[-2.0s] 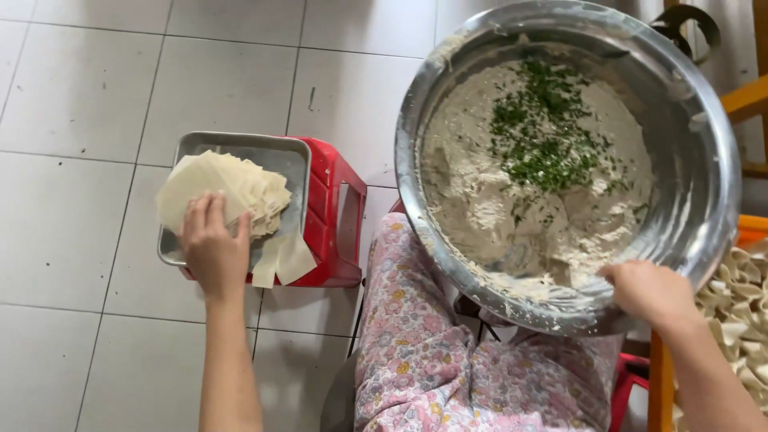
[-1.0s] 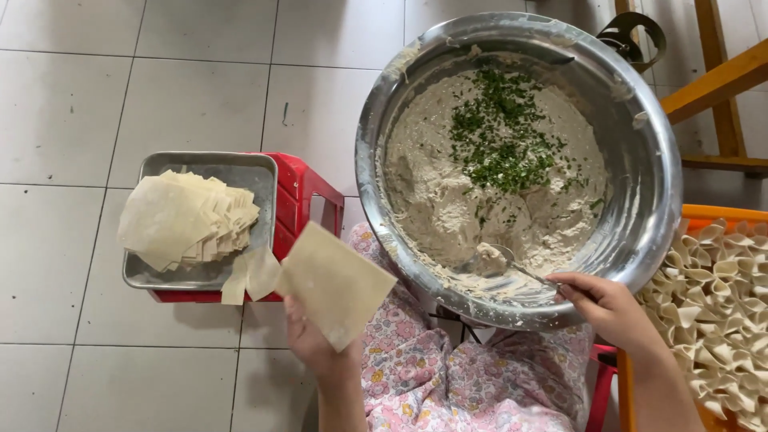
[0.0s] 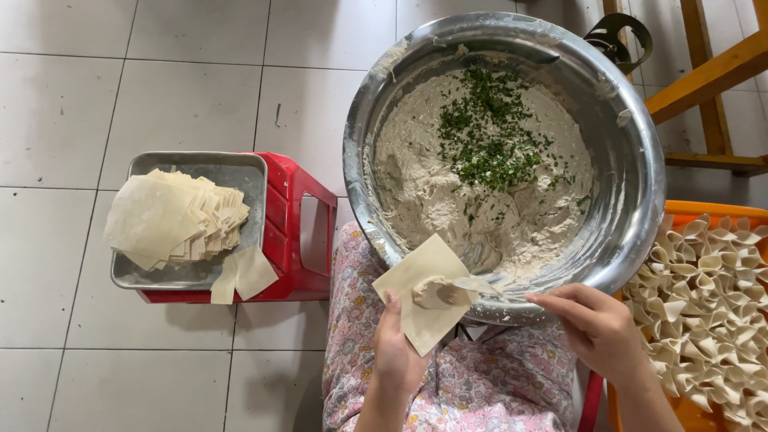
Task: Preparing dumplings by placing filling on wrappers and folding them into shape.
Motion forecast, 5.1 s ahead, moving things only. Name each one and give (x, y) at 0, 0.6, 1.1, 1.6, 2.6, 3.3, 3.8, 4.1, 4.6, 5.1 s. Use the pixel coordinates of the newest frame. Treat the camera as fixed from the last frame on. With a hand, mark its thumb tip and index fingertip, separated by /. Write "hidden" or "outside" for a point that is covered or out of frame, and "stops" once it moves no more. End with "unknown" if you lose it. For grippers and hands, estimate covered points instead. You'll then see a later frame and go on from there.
metal spoon: (500, 293) (464, 315) (469, 320) (480, 317) (518, 306) (542, 249) stops
square dumpling wrapper: (426, 292) (420, 289) (427, 292) (435, 297) (436, 297) (452, 302) (460, 297) (466, 308) (453, 299) (472, 304)
left hand: (395, 295)/(418, 276) (392, 291)/(416, 273) (394, 290)/(423, 271) (398, 290)/(426, 274) (398, 292)/(427, 272) (402, 289)/(443, 271) (418, 301)/(467, 273) (477, 334)/(470, 299) (434, 301)/(434, 294) (465, 320)/(470, 301)
right hand: (563, 309)/(536, 297) (524, 335)/(500, 320) (542, 333)/(504, 322) (551, 329)/(513, 317) (555, 334)/(537, 319) (516, 319)/(515, 280) (483, 327)/(485, 314) (487, 296)/(488, 272) (478, 309)/(477, 302) (484, 306)/(485, 298)

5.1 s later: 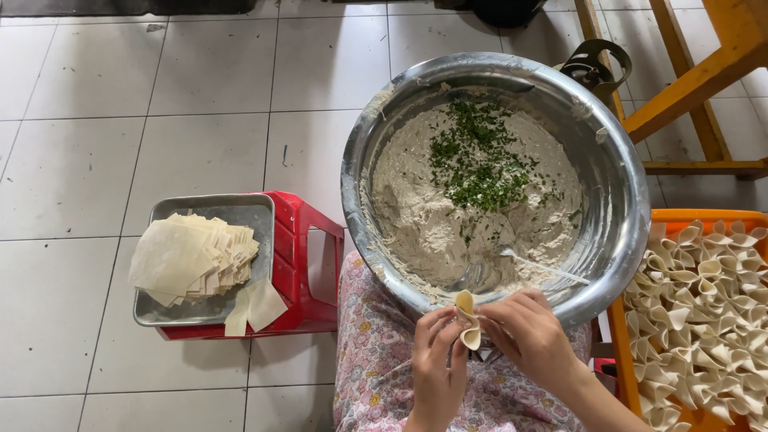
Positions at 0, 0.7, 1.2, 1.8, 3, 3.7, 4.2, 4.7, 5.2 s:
metal spoon: (540, 266) (540, 266) (540, 266) (540, 266) (540, 266) (540, 266) (540, 266) (519, 252) (506, 292)
square dumpling wrapper: (468, 320) (482, 316) (468, 316) (470, 321) outside (723, 428) (767, 424) hidden hidden
left hand: (463, 337)/(467, 318) (472, 336)/(457, 301) (467, 319)/(458, 293) (457, 309)/(465, 301) (426, 334)/(437, 334) (417, 334)/(428, 332) (369, 351)/(377, 327) (200, 298)/(171, 287) (205, 275)/(189, 265)
right hand: (480, 322)/(479, 314) (482, 306)/(478, 296) (491, 344)/(473, 307) (480, 327)/(477, 304) outside outside/(717, 418) outside (549, 266)/(532, 254) (554, 291)/(524, 293)

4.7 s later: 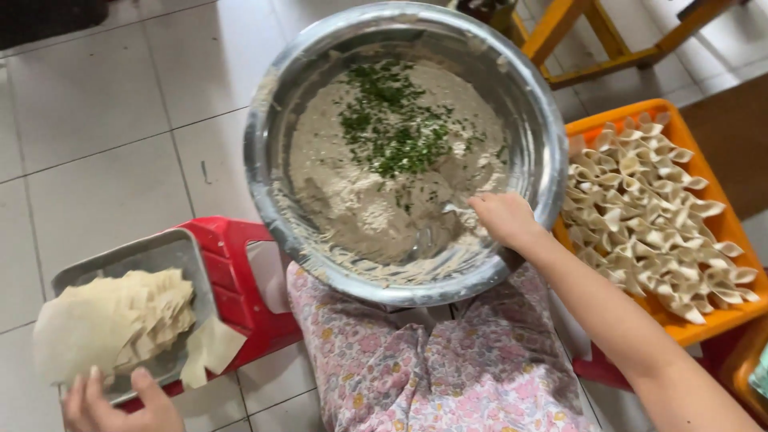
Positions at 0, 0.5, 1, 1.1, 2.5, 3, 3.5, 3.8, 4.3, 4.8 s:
metal spoon: (463, 208) (461, 251) (460, 258) (463, 258) (415, 296) (469, 239) (464, 224) (477, 228) stops
square dumpling wrapper: (82, 336) (86, 335) (65, 343) (66, 343) (378, 302) (363, 310) (371, 316) (399, 309) (419, 317) (420, 311)
left hand: (136, 373)/(94, 375) (137, 343)/(113, 340) (124, 317)/(99, 318) (124, 312)/(100, 316) (336, 316)/(356, 278) (311, 328)/(337, 284) (317, 334)/(344, 290) (340, 317)/(382, 275) (401, 328)/(432, 290) (422, 310)/(417, 286)
right hand: (494, 212)/(476, 205) (503, 236)/(478, 246) (492, 250)/(476, 254) (500, 248)/(479, 250) (465, 300)/(441, 288) (514, 255)/(496, 243) (484, 231)/(475, 230) (449, 342)/(438, 319) (444, 300)/(440, 284) (445, 302)/(441, 294)

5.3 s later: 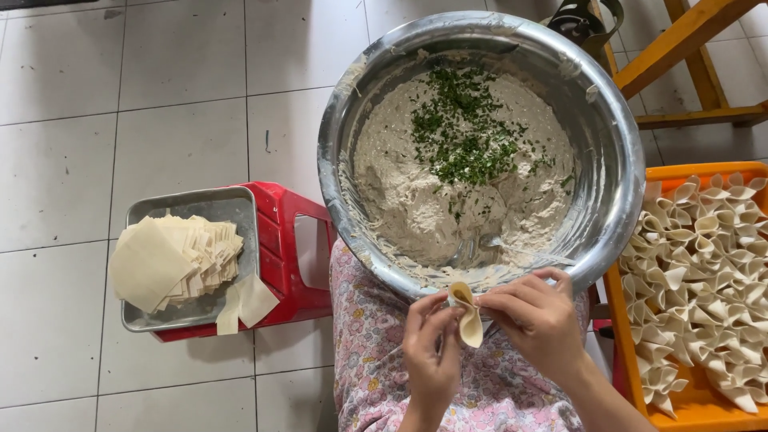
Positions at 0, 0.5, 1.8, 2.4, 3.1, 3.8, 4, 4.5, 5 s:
square dumpling wrapper: (466, 314) (470, 298) (473, 307) (477, 310) (669, 352) (675, 394) (675, 390) (727, 392) hidden
left hand: (456, 323)/(462, 311) (457, 313)/(461, 301) (480, 320)/(469, 286) (464, 307)/(469, 293) (471, 316)/(504, 301) (416, 314)/(436, 306) (407, 311)/(426, 303) (369, 312)/(396, 294) (197, 297)/(178, 288)
right hand: (482, 309)/(480, 301) (475, 312)/(473, 301) (483, 323)/(481, 299) (496, 322)/(473, 310) (670, 371)/(658, 346) (689, 407)/(670, 395) (697, 404)/(673, 387) (751, 399)/(738, 377) (522, 262)/(525, 236)

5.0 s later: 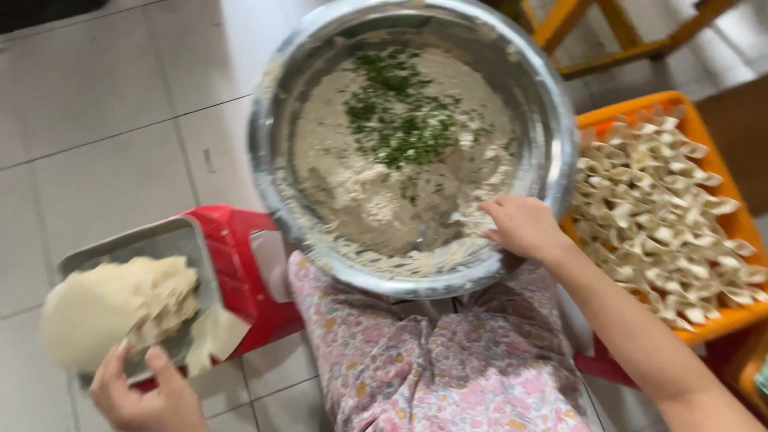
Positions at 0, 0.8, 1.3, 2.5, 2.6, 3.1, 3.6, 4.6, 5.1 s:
metal spoon: (473, 217) (463, 251) (457, 242) (462, 214) (460, 217) (472, 226) stops
square dumpling wrapper: (89, 319) (59, 333) (223, 337) (387, 284) (384, 288) (407, 283) (426, 289) (443, 275) (463, 269)
left hand: (149, 351)/(123, 347) (60, 365)/(70, 356) (179, 382)/(189, 324) (340, 299)/(368, 264) (339, 298)/(367, 263) (361, 284)/(401, 251) (443, 306)/(443, 279) (438, 301)/(443, 277) (459, 305)/(436, 262)
right hand: (483, 234)/(481, 208) (499, 242)/(484, 246) (501, 252)/(483, 248) (496, 227)/(489, 235) (488, 222)/(472, 222) (452, 310)/(448, 309) (452, 276)/(444, 249) (454, 285)/(447, 268) (458, 260)/(450, 258)

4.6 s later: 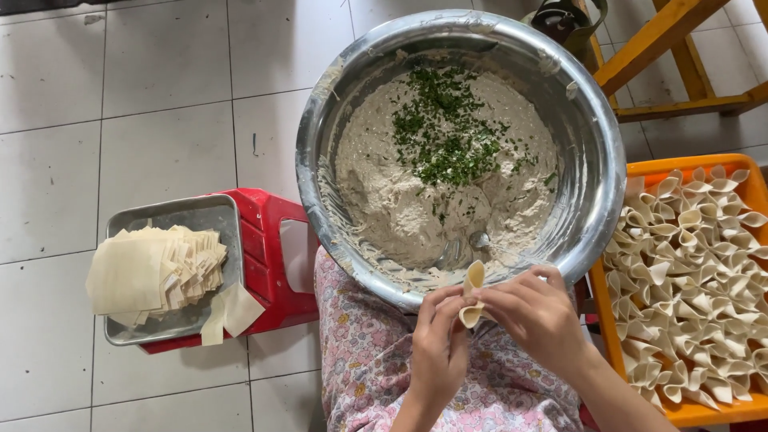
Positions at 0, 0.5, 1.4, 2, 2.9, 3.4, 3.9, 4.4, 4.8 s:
square dumpling wrapper: (473, 296) (491, 295) (492, 307) (511, 314) (659, 351) (648, 347) (677, 367) hidden hidden
orange tray of dumplings: (688, 288) (688, 288) (688, 288) (688, 288) (688, 288) (688, 288) (688, 288) (680, 294) (747, 301)
left hand: (461, 320)/(471, 298) (482, 329)/(465, 282) (491, 332)/(488, 282) (482, 307)/(492, 288) (497, 328)/(515, 320) (474, 323)/(494, 316) (477, 331)/(497, 323) (502, 340)/(523, 339) (517, 344)/(535, 345)
right hand: (479, 308)/(477, 290) (487, 284)/(479, 280) (500, 315)/(500, 296) (513, 323)/(501, 312) (672, 365)/(650, 343) (644, 352)/(638, 342) (746, 401)/outside (724, 410)/(715, 407) outside

